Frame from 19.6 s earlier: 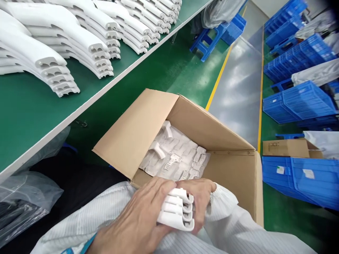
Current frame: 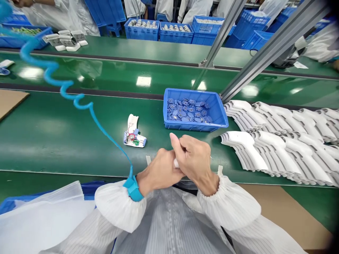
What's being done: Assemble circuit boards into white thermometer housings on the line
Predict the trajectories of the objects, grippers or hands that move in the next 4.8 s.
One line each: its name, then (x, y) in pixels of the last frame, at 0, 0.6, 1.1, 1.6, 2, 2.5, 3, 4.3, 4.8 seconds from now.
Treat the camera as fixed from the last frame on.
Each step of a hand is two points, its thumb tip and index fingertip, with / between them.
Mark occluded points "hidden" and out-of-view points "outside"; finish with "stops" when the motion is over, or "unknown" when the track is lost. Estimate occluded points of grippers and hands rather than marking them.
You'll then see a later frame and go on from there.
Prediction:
thermometer half with circuit board and display: (178, 154) (181, 155) (183, 157) (180, 172) (178, 157) hidden hidden (182, 155) hidden
white housing cover shell: (176, 163) (181, 167) (186, 170) (187, 187) (179, 164) (181, 157) (183, 151) (177, 155) (185, 143)
left hand: (183, 166)/(184, 165) (185, 161)/(184, 155) (177, 169)/(173, 150) (173, 185)/(172, 168) (185, 166)/(186, 162) (183, 158)/(182, 153) (189, 159)/(184, 156) (184, 137)/(183, 143) (188, 144)/(185, 142)
right hand: (173, 135)/(186, 155) (186, 130)/(190, 153) (200, 167)/(190, 185) (200, 191)/(189, 200) (180, 138)/(184, 157) (184, 131)/(187, 151) (189, 128)/(185, 147) (187, 129)/(182, 126) (191, 139)/(184, 134)

